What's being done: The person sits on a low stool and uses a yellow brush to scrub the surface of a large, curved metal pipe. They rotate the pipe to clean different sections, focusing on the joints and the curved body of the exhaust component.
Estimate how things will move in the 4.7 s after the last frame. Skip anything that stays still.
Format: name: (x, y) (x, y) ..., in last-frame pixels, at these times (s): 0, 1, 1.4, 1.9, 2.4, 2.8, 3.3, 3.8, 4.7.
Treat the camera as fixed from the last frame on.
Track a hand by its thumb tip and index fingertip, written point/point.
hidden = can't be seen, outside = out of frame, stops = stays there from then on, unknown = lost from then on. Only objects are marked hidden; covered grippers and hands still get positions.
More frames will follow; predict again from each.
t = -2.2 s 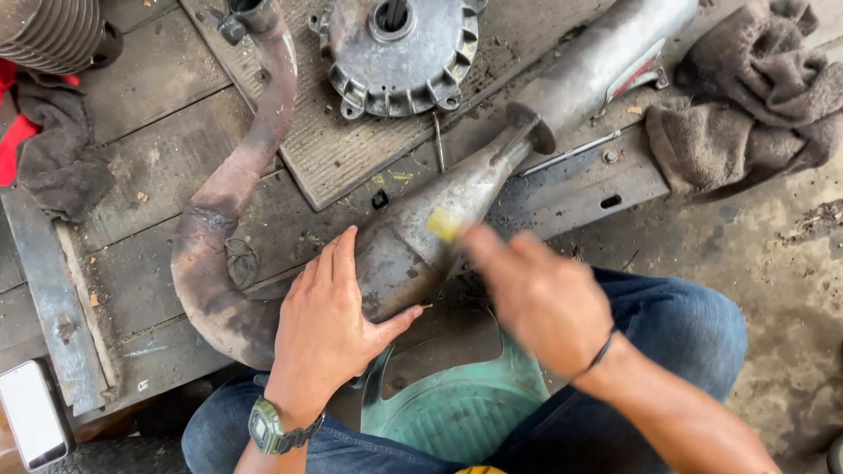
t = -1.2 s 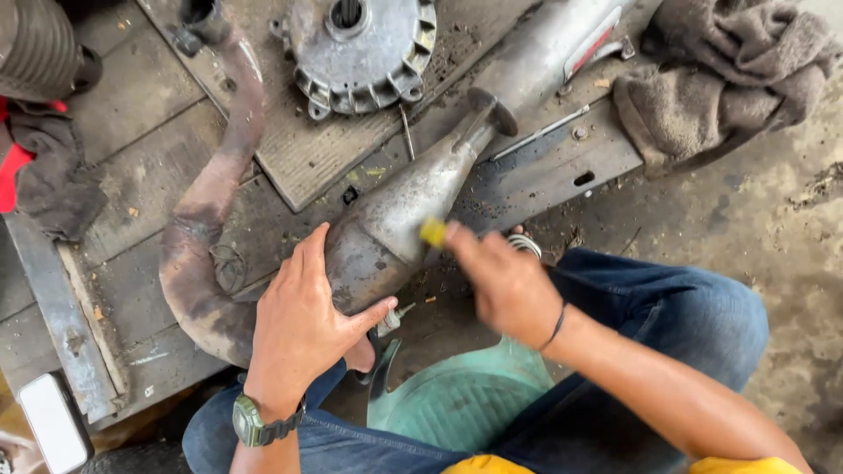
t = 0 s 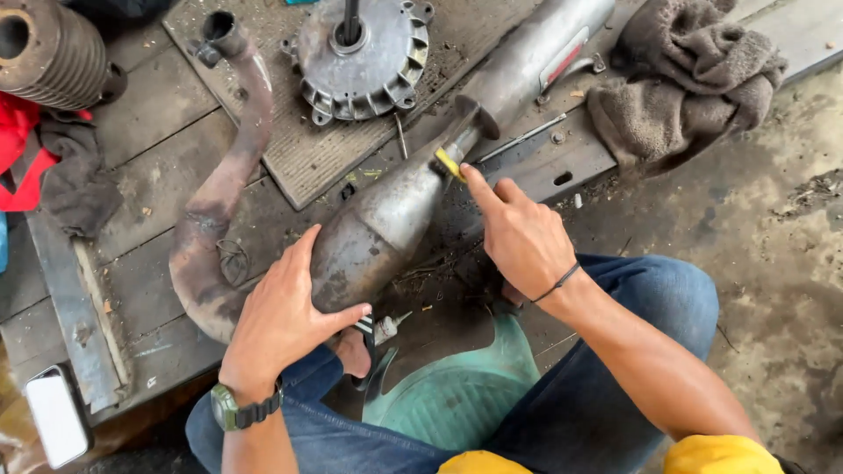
yellow wire brush: (452, 166) (425, 225) (392, 250) (407, 232) (422, 247) (392, 294) (394, 279) (395, 260) (415, 291)
curved metal exhaust pipe: (369, 237) (355, 252) (353, 255) (357, 250) (381, 254) (386, 249) (385, 257) stops
left hand: (368, 309)/(315, 223) (342, 337)/(298, 261) (349, 334)/(301, 262) (364, 330)/(304, 265) (395, 328)/(330, 271) (393, 336)/(333, 268) (376, 350)/(331, 271) stops
right hand: (501, 215)/(471, 165) (460, 267)/(435, 228) (428, 287)/(402, 251) (440, 272)/(414, 235) (457, 287)/(431, 251) (436, 334)/(404, 295) (441, 320)/(405, 281) (438, 301)/(407, 262) (446, 324)/(424, 292)

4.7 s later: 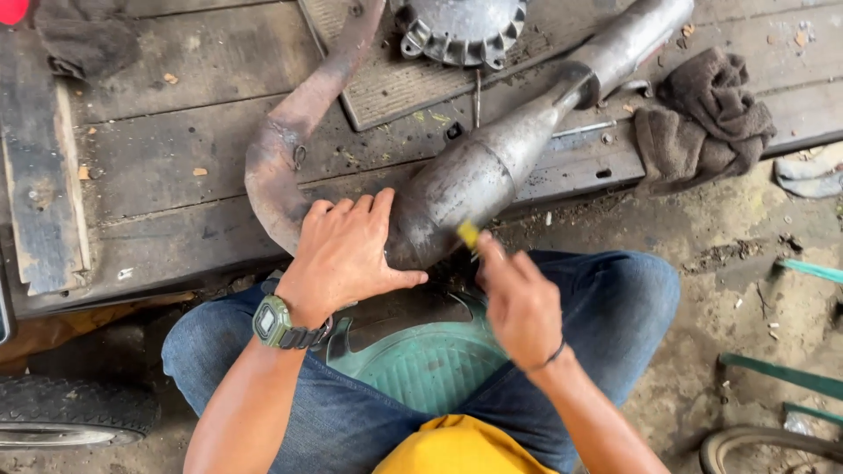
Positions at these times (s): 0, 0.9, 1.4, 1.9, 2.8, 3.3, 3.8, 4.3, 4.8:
yellow wire brush: (470, 236) (453, 248) (481, 233) (495, 223) (501, 226) (500, 225) (495, 226) (513, 208) (515, 209)
right hand: (492, 273)/(480, 239) (477, 281)/(465, 253) (496, 275)/(490, 231) (513, 269)/(503, 228) (506, 255)/(506, 224) (494, 251)/(503, 222) (499, 257)/(500, 226) (521, 249)/(522, 213) (517, 250)/(523, 214)

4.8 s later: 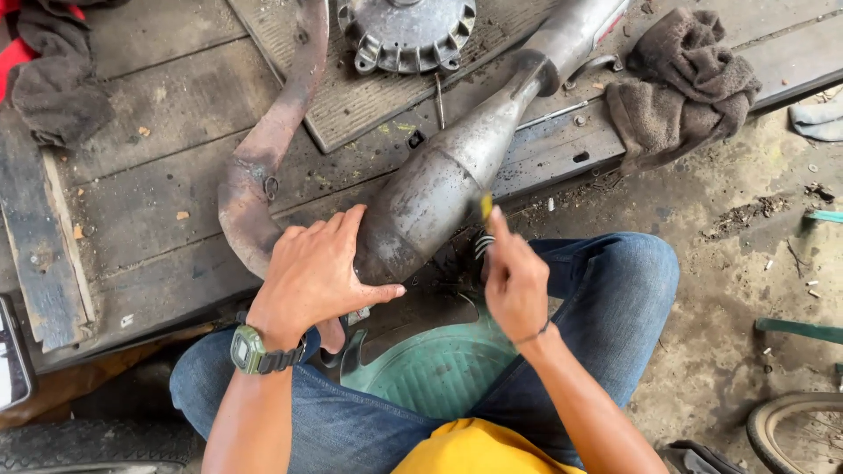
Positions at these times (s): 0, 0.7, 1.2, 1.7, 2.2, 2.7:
yellow wire brush: (486, 208) (430, 243) (433, 232) (474, 161) (468, 177) (467, 176)
right hand: (496, 248)/(493, 212) (469, 290)/(438, 247) (479, 277)/(441, 235) (513, 209)/(485, 169) (510, 226)/(481, 181) (503, 226)/(482, 177)

